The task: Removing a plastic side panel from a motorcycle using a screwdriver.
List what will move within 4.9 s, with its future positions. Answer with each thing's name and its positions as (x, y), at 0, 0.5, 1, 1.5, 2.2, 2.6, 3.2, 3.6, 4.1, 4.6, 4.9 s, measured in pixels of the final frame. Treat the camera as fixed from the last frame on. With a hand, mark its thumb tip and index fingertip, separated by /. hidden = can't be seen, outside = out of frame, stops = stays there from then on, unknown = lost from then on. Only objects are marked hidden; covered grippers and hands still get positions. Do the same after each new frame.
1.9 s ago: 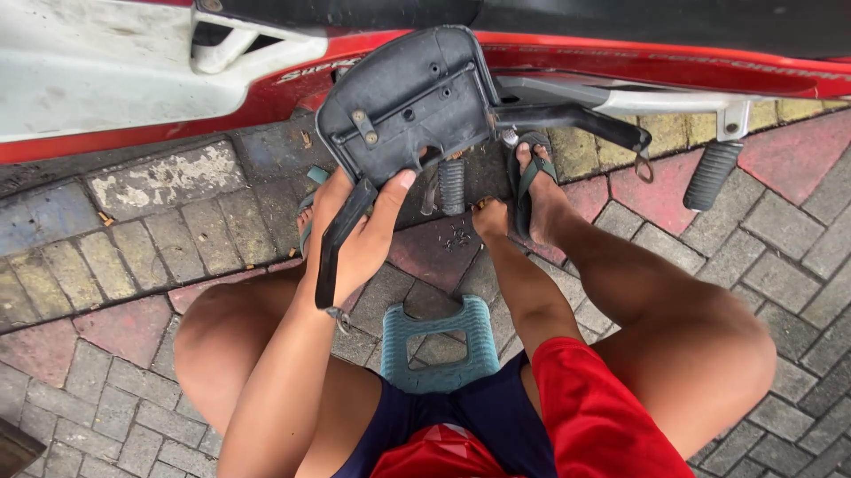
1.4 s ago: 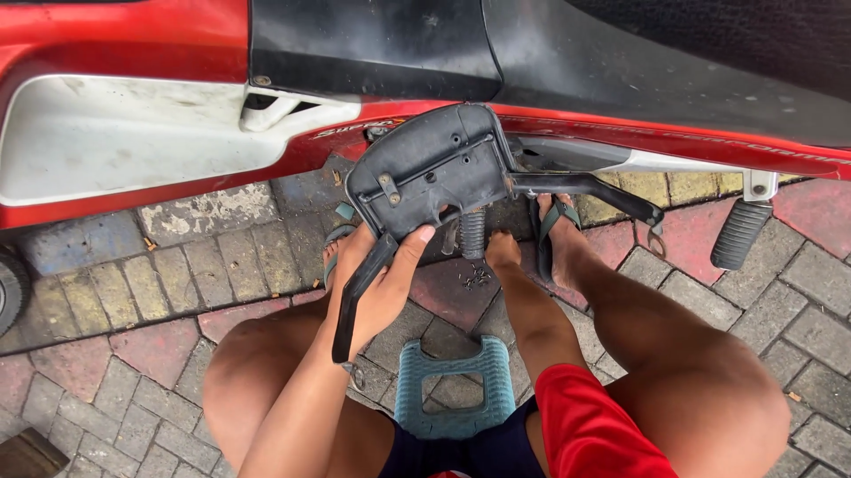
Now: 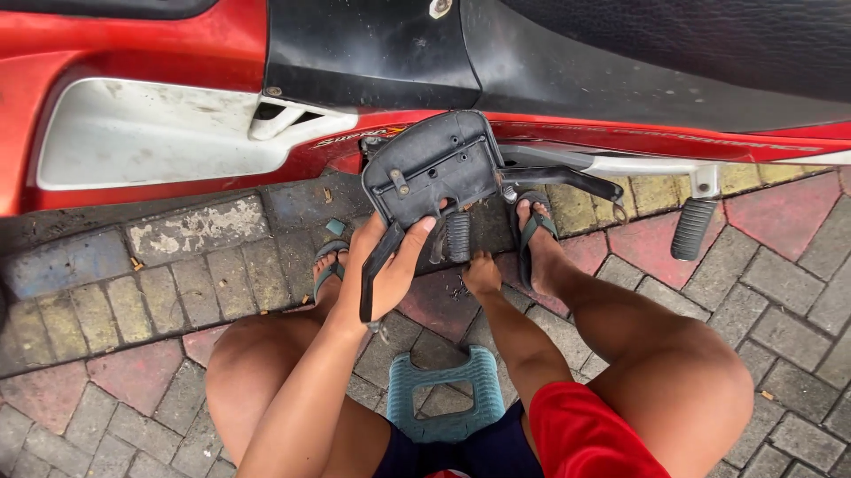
black plastic panel with metal bracket arms: (432, 166) (424, 176) (423, 200) (415, 201) (405, 201) (403, 215) (406, 215) (409, 210) (410, 213) (410, 220) (409, 222)
amber-handled screwdriver: hidden (472, 274) (477, 255) (507, 252) (476, 234) (496, 460) outside (443, 459) (390, 420) (388, 437) (384, 439)
small metal screw: (403, 189) (397, 196) (393, 214) (386, 211) (386, 212) (375, 224) hidden hidden hidden (236, 425) (237, 427)
left hand: (425, 221)/(416, 185) (417, 232)/(410, 201) (414, 244)/(407, 205) (407, 240)/(408, 208) (400, 241)/(390, 198) (392, 259)/(309, 193) (364, 238)/(363, 216) (367, 230)/(369, 222) (370, 234)/(372, 228) (373, 241)/(372, 235) (374, 246)/(371, 237)
right hand: (469, 264)/(476, 261) (470, 278)/(477, 277) (468, 261)/(474, 269) (478, 243)/(471, 227) (440, 206)/(437, 204) outside/(608, 379) unknown

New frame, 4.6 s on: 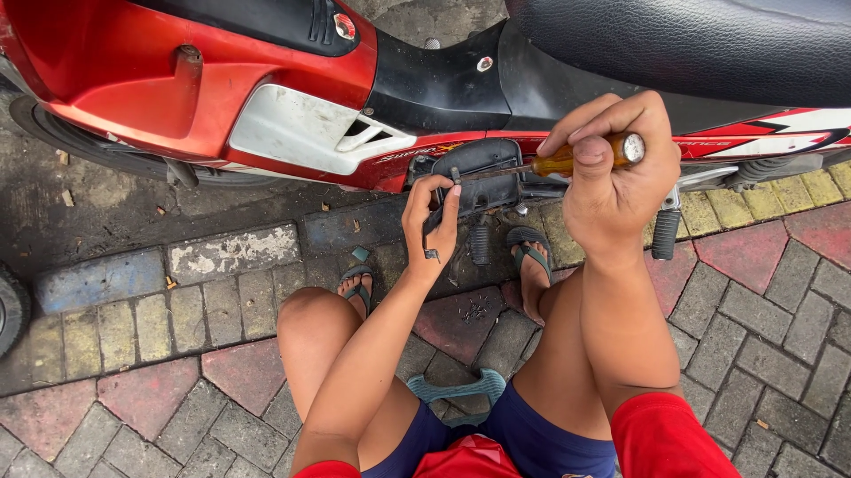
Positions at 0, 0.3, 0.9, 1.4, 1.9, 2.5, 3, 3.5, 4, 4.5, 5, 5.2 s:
amber-handled screwdriver: (541, 166) (538, 169) (541, 168) (538, 169) (521, 164) (513, 161) (510, 163) (513, 159) (512, 168) (520, 163) (525, 159) (525, 157)
right hand: (592, 139)/(588, 136) (585, 143)/(582, 139) (591, 135)/(587, 133) (585, 138)/(584, 134) (517, 135)/(588, 117) (505, 164)/(545, 119) (500, 163)/(542, 103) (530, 154)/(550, 102) (531, 162)/(566, 108) (540, 151)/(569, 116) (572, 134)/(602, 89) (580, 129)/(578, 114)

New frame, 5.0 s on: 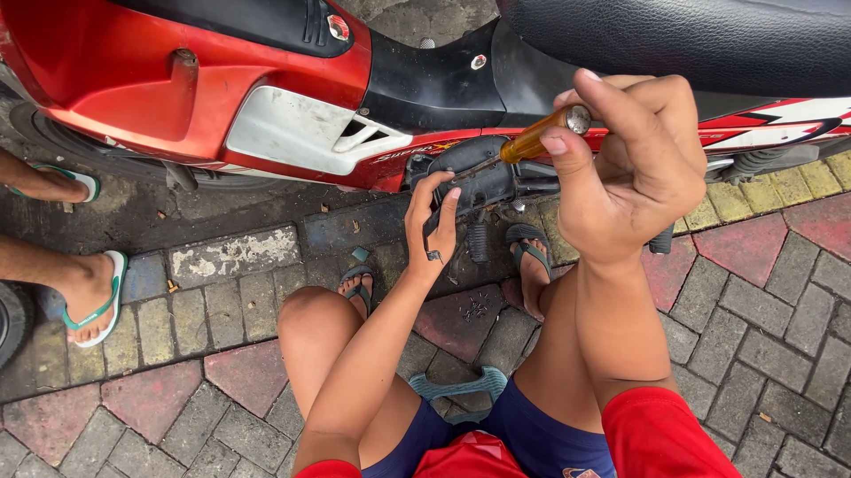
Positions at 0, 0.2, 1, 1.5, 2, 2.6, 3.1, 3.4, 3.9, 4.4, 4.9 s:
right hand: (558, 125)/(585, 80) (564, 121)/(563, 105) (536, 135)/(536, 108) (543, 125)/(554, 98) (524, 153)/(547, 105) (522, 118)/(559, 123) (530, 132)/(526, 109) (520, 128)/(543, 101) (510, 139)/(537, 117) (508, 159)/(538, 106) (522, 137)/(533, 103)

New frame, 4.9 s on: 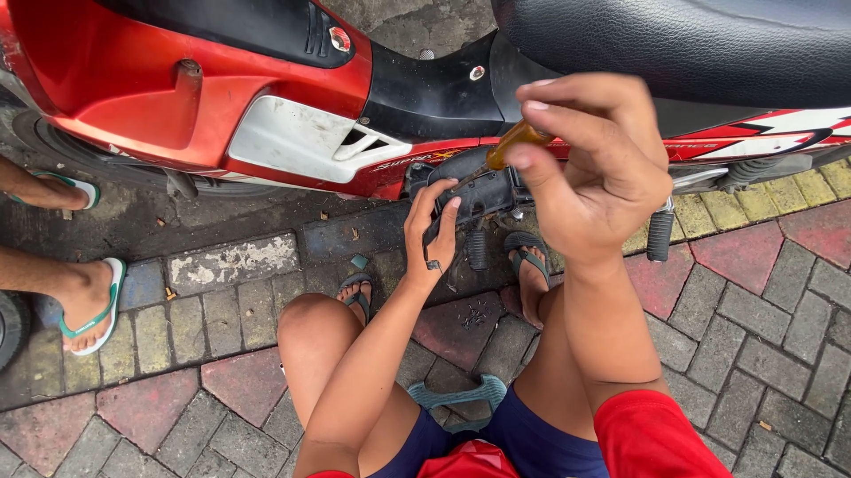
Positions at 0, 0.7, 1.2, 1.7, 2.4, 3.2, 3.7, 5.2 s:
right hand: (519, 146)/(530, 113) (491, 144)/(539, 110) (499, 160)/(532, 106) (509, 143)/(536, 107) (517, 144)/(537, 113) (544, 137)/(536, 112) (548, 135)/(543, 109) (542, 145)/(537, 110)

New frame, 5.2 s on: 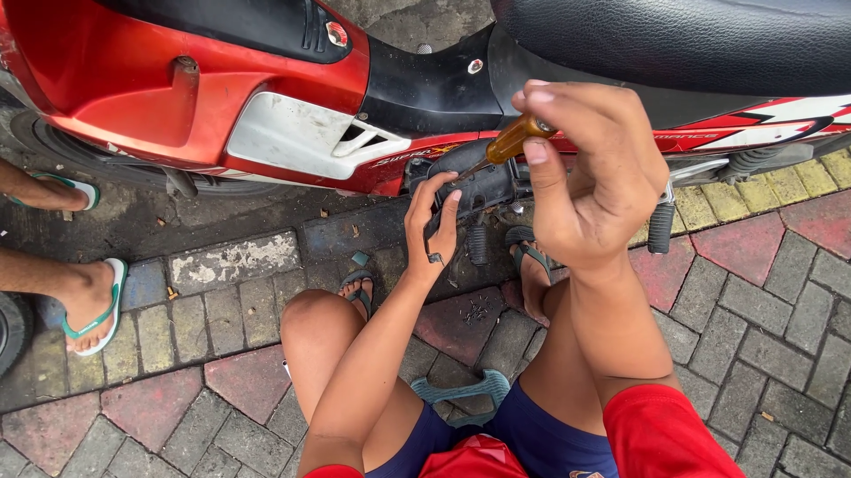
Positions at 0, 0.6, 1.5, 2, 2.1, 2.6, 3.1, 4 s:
amber-handled screwdriver: (497, 151) (496, 150) (497, 153) (518, 148) (523, 146) (501, 181) (480, 197) (478, 194)
left hand: (453, 194)/(456, 177) (454, 194)/(456, 177) (454, 193)/(456, 176) (455, 194)/(457, 176) (455, 194)/(457, 176) (449, 192)/(442, 166) stops
right hand: (539, 135)/(534, 100) (496, 161)/(521, 113) (525, 147)/(533, 108) (578, 132)/(592, 72) (592, 135)/(605, 84) (471, 180)/(478, 172) (461, 191)/(470, 187) (460, 190)/(467, 181)

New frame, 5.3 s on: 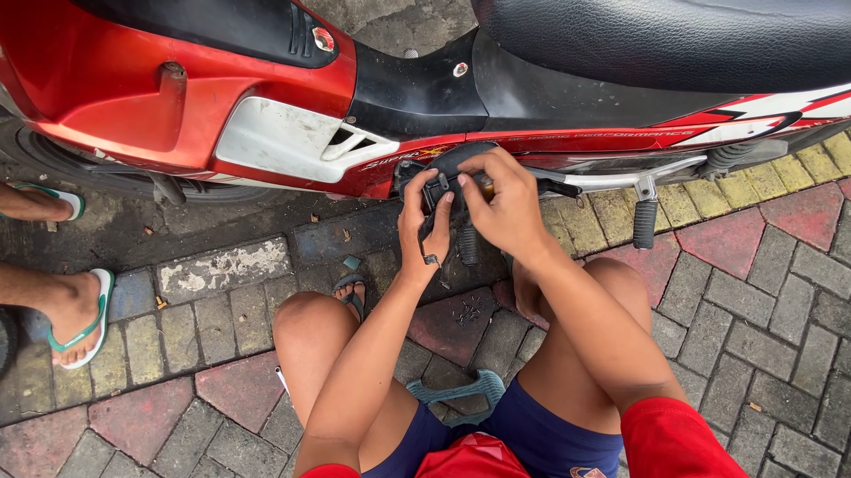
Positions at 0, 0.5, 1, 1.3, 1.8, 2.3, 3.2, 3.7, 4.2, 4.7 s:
black plastic panel with metal bracket arms: (457, 170) (465, 173) (468, 170) (466, 165) (464, 164) (469, 163) (472, 169) (474, 178) (472, 173) (463, 176)
amber-handled screwdriver: (485, 193) (516, 233) (550, 293) (549, 313) hidden hidden (525, 297) (555, 284) (623, 215) (552, 147)
left hand: (443, 194)/(432, 166) (438, 188)/(433, 159) (441, 186)/(438, 162) (439, 177)/(435, 153) (440, 181)/(432, 160) (446, 181)/(434, 161) (461, 193)/(444, 161) (469, 213)/(447, 167) (470, 207)/(445, 166) (456, 209)/(436, 172)
right hand: (466, 175)/(459, 168) (479, 226)/(477, 222) (507, 267)/(506, 270) (503, 272)/(498, 274) (489, 315)/(491, 318) (485, 312)/(486, 316) (514, 283)/(515, 259) (541, 294)/(538, 286) (743, 259)/(725, 193) (601, 141)/(617, 117)

